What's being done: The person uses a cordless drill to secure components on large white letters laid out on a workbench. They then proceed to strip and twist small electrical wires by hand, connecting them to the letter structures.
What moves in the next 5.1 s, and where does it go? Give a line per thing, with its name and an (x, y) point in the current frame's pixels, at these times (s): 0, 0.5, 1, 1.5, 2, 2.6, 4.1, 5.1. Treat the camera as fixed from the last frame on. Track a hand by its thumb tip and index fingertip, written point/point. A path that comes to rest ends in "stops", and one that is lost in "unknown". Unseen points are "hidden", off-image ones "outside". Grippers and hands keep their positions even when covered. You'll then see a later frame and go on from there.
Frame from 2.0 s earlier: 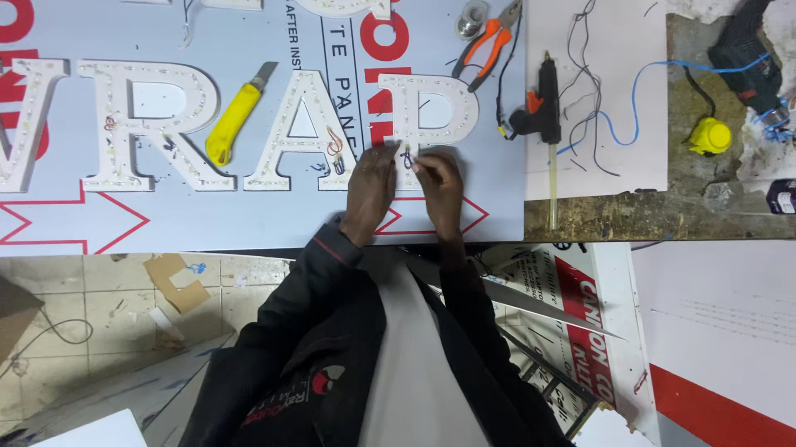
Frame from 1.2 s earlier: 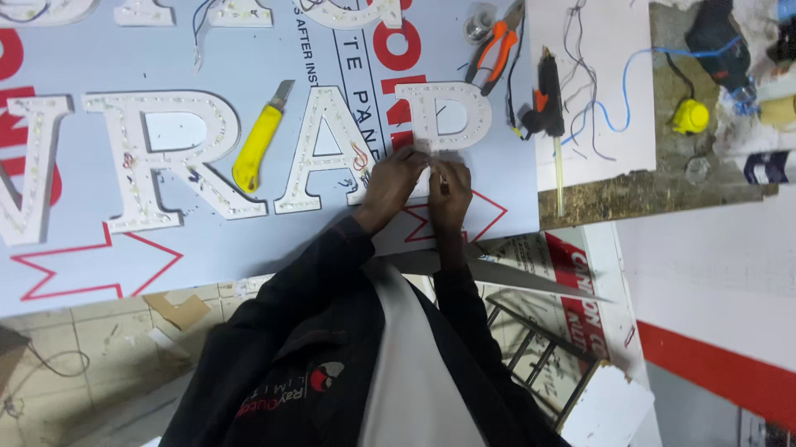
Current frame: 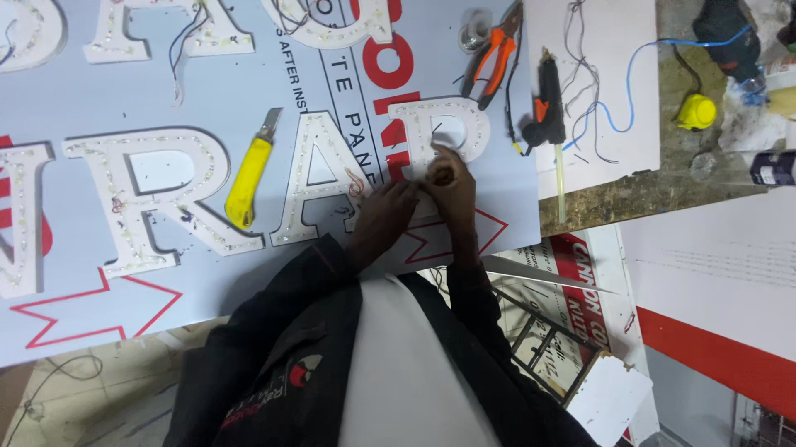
short dark lead wires: (286, 19) (286, 19) (286, 19) (286, 19) (286, 19) (294, 8) outside outside
left hand: (415, 200)/(418, 188) (369, 209)/(355, 193) (362, 195)/(366, 198) (355, 208)/(362, 195) (352, 214)/(347, 209) (309, 37)/(298, 27) (295, 4)/(300, 7) outside
right hand: (417, 177)/(432, 146) (413, 167)/(429, 163) (357, 203)/(364, 203) (369, 212)/(370, 202) (347, 210)/(356, 206) (350, 130)/(358, 136) (299, 3)/(301, 25) outside/(277, 9)

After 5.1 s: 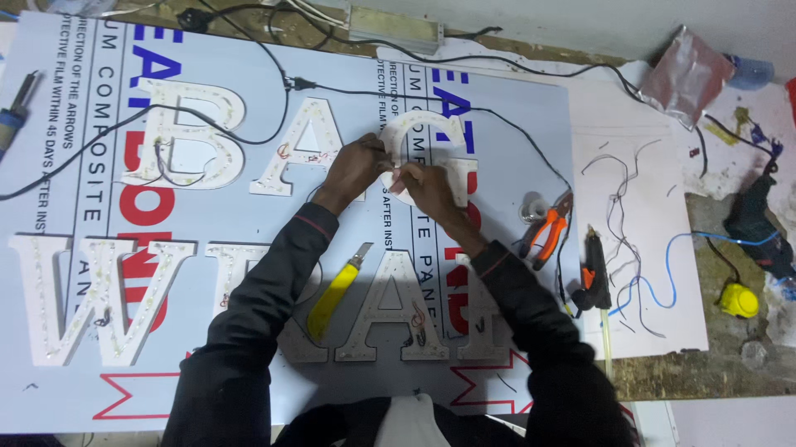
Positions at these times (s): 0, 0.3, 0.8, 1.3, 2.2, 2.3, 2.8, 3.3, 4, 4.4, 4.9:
short dark lead wires: (393, 165) (393, 164) (392, 147) (390, 181) (396, 152) (395, 149) (394, 150) (391, 151) (392, 156) stops
left hand: (390, 165)/(388, 164) (390, 163)/(390, 165) (399, 163)/(408, 162) (395, 179)/(393, 180) (394, 144)/(390, 132) (388, 140)/(384, 126) (389, 139)/(387, 131) (385, 143)/(384, 134) (391, 151)/(388, 138) (392, 151)/(390, 140) (392, 154)/(393, 146)
right hand: (398, 169)/(394, 178) (409, 254)/(399, 258) (398, 157)/(393, 149) (400, 192)/(400, 188) (397, 167)/(395, 163) (400, 158)/(399, 159) (397, 158)/(393, 155) (397, 159)/(394, 155) (394, 163)/(392, 161) (394, 164)/(394, 158) (392, 169)/(394, 154)

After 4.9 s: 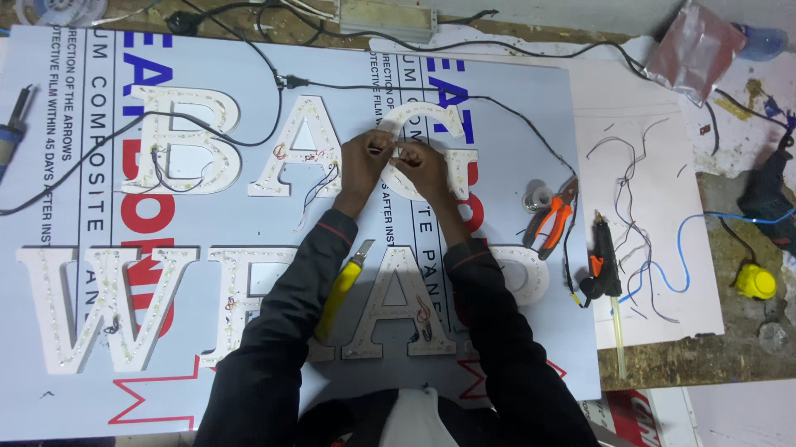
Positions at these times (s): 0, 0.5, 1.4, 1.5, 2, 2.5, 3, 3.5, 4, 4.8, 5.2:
left hand: (391, 145)/(391, 137) (389, 147)/(392, 142) (397, 150)/(393, 144) (396, 152)/(392, 150) (386, 144)/(387, 151) (388, 149)/(388, 153) (390, 144)/(385, 147) (393, 149)/(387, 152) (396, 152)/(395, 152) (330, 193)/(305, 180) (309, 197)/(316, 194)
right hand: (392, 160)/(394, 145) (388, 155)/(389, 151) (391, 155)/(402, 161) (391, 156)/(400, 165) (395, 155)/(396, 153) (392, 157)/(394, 152) (394, 155)/(393, 149) (400, 152)/(398, 144) (402, 149)/(400, 145) (392, 174)/(390, 173) (314, 209)/(313, 209)

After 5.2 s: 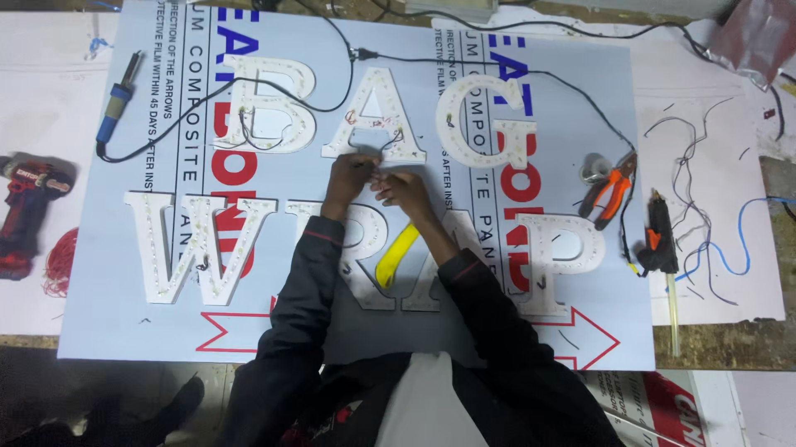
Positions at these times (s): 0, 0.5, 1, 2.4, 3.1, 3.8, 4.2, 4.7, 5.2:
thin black and purple lead wires: (378, 161) (387, 163) (390, 149) (400, 121) (403, 111) (410, 101) (405, 102) (412, 101) (396, 104)
left hand: (374, 163)/(379, 161) (382, 178)/(386, 175) (400, 152)/(406, 151) (392, 110)/(398, 107) (392, 110)/(398, 103) (402, 105)/(401, 99) (395, 107)/(397, 104) stops
right hand: (380, 173)/(377, 175) (384, 180)/(389, 176) (403, 169)/(410, 175) (396, 138)/(409, 121) (397, 117)/(399, 116) (405, 114)/(409, 117) (400, 113)/(399, 111) (412, 110)/(409, 112) (392, 123)/(396, 117)

